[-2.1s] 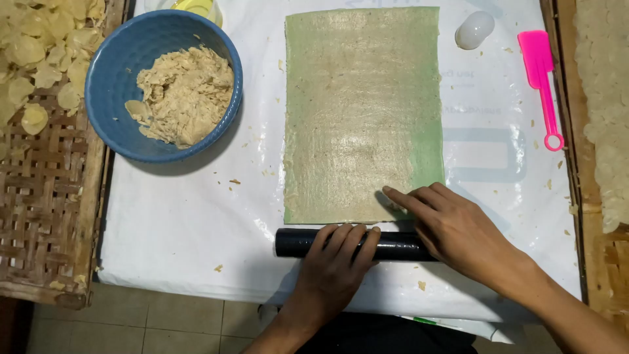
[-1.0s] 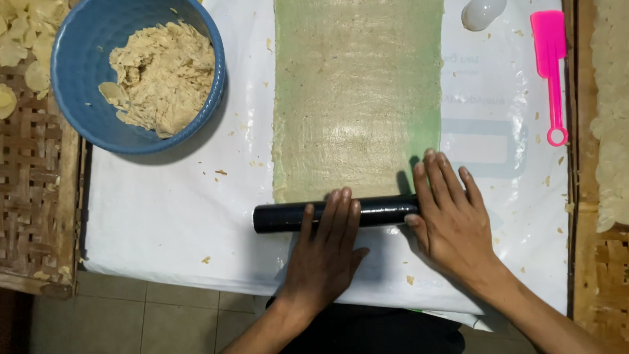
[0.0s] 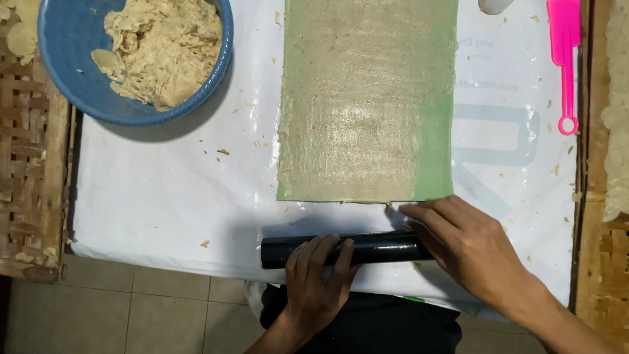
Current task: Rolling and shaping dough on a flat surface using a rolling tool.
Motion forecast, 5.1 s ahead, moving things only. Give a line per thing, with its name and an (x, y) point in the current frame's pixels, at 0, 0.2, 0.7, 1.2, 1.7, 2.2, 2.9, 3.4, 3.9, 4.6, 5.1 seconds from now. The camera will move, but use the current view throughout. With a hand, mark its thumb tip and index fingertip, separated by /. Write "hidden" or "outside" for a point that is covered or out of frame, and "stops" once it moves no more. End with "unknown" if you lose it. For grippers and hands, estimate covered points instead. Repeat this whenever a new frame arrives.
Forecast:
black rolling pin: (371, 248) (369, 247) (367, 250) (374, 251) (369, 246) (373, 240) (366, 239) (375, 239) (375, 235) stops
small pinch of dough: hidden hidden hidden hidden hidden hidden (147, 23) (427, 141) (435, 157) (428, 147) (430, 148)
left hand: (359, 259)/(350, 240) (359, 258)/(349, 240) (359, 262)/(350, 243) (360, 263)/(351, 244) (355, 259)/(344, 239) (358, 254)/(344, 232) (355, 254)/(342, 232) (364, 256)/(349, 233) (365, 251)/(347, 228) (372, 250)/(365, 222) (366, 249)/(367, 223)
right hand: (416, 232)/(403, 205) (412, 211)/(394, 198) (380, 216)/(356, 203) (393, 173)/(386, 158) (425, 140)/(428, 134) (409, 120)/(381, 90) (185, 18)/(182, 8) (447, 133)/(438, 125) (432, 162)/(423, 140) (432, 159)/(412, 130) (445, 166)/(421, 127)

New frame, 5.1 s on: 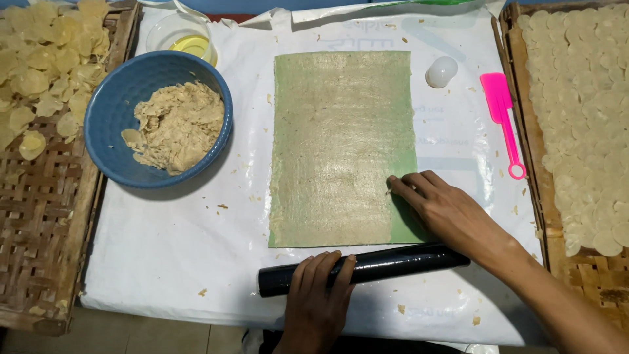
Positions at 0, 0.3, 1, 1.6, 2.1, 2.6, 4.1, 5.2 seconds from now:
black rolling pin: (364, 266) (364, 264) (364, 193) (365, 191) (366, 177) (369, 207) (365, 144) (376, 197)
small pinch of dough: (390, 185) (400, 176) (400, 176) (400, 176) (400, 176) (400, 176) (400, 176) hidden
left hand: (354, 284)/(352, 257) (343, 277)/(353, 248) (361, 201)/(363, 174) (370, 206)/(356, 160) (378, 174)/(356, 134) (365, 231)/(366, 197) (367, 159)/(362, 123) (382, 231)/(382, 194)
right hand: (416, 205)/(392, 174) (415, 209)/(393, 185) (423, 176)/(423, 147) (424, 172)/(433, 132) (422, 142)/(431, 113) (426, 209)/(440, 163) (427, 79)/(447, 51) (428, 218)/(430, 174)

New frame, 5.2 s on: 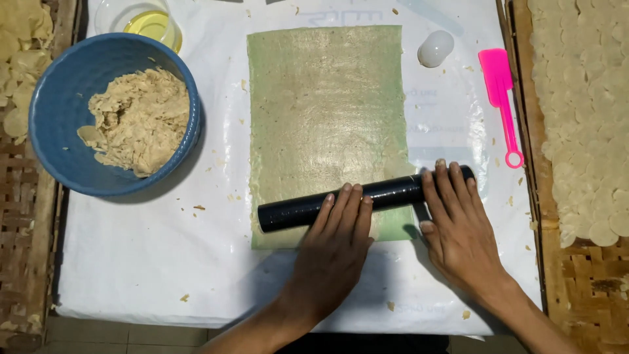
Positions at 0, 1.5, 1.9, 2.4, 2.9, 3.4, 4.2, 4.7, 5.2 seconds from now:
black rolling pin: (366, 198) (371, 217) (383, 257) (363, 199) (376, 235) (388, 274) (374, 260) (324, 223) (326, 222)
left hand: (372, 234)/(371, 197) (395, 270)/(369, 212) (374, 271)/(372, 238) (364, 215)/(357, 181) (386, 294)/(374, 248) (380, 292)/(380, 259) (362, 289)/(355, 254) (315, 273)/(294, 241) (316, 269)/(296, 238)
right hand: (420, 220)/(423, 172) (421, 232)/(430, 182) (471, 275)/(473, 238) (386, 151)/(395, 118) (411, 243)/(420, 196) (458, 292)/(452, 245) (449, 269)/(440, 254) (396, 214)/(395, 197) (409, 224)/(390, 190)

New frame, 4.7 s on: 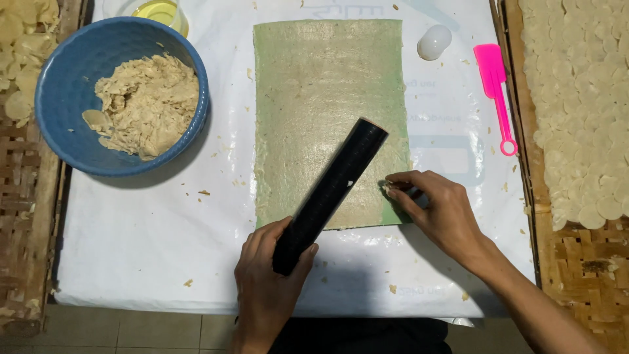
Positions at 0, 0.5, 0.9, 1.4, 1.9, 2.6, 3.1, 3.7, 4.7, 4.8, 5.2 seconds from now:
right hand: (391, 196)/(390, 180) (404, 206)/(385, 173) (395, 198)/(385, 178) (401, 196)/(397, 183) (410, 193)/(408, 168) (429, 212)/(427, 201) (419, 174)/(416, 160) (413, 159)/(415, 154) (402, 188)/(399, 176) (400, 198)/(391, 175) (392, 195)/(377, 174)

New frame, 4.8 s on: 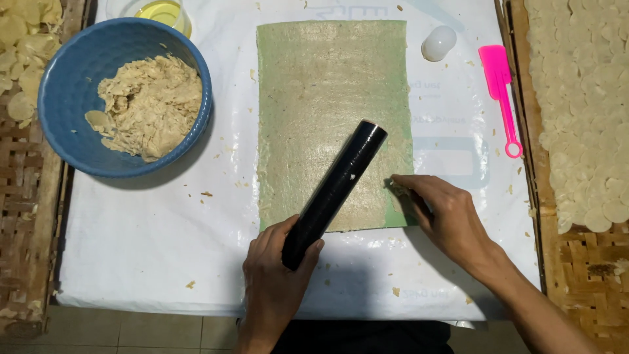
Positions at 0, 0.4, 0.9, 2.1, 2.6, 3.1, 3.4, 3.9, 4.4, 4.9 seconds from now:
black rolling pin: (326, 205) (322, 207) (273, 218) (284, 210) stops
left hand: (320, 246)/(299, 220) (317, 246)/(298, 221) (283, 238)/(259, 216) (295, 233)/(270, 213) (293, 233)/(269, 213) (293, 228)/(265, 208) stops
right hand: (404, 201)/(394, 178) (396, 198)/(381, 178) (327, 169)/(334, 154) (125, 64)/(107, 48) (130, 85)/(122, 79) (169, 79)/(157, 69) (165, 96)/(155, 83) (144, 102)/(149, 95) (173, 119)/(172, 119) (165, 107)/(153, 93)

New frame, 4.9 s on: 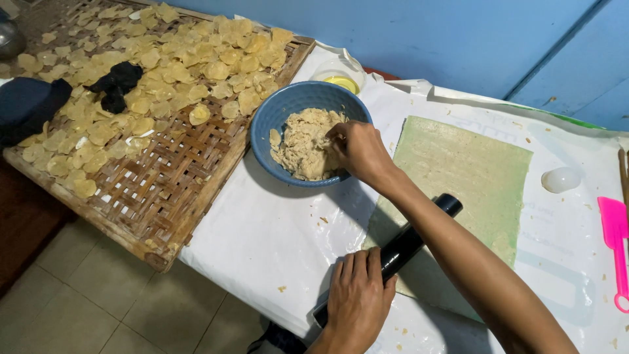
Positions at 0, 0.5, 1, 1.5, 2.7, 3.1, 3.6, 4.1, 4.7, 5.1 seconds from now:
black rolling pin: (390, 258) (390, 258) (389, 259) (393, 262) (396, 268) (425, 265) (489, 247) (477, 243) (475, 241) (487, 224)
small lump of dough: hidden hidden (340, 133) (450, 167) (522, 267) (529, 271) stops
left hand: (394, 279)/(377, 252) (394, 280)/(377, 253) (392, 281)/(375, 254) (395, 281)/(378, 253) (397, 288)/(383, 259) (420, 286)/(411, 250) (468, 254)/(484, 228) (499, 249)/(487, 209) (502, 229)/(482, 194) (512, 179)/(490, 146)
right hand: (336, 149)/(333, 138) (336, 154)/(332, 142) (339, 148)/(339, 121) (447, 172)/(439, 166) (502, 272)/(514, 254) (521, 281)/(526, 257) (574, 259)/(602, 241) (531, 238)/(539, 212) (539, 220)/(566, 197) (573, 177)/(615, 155)

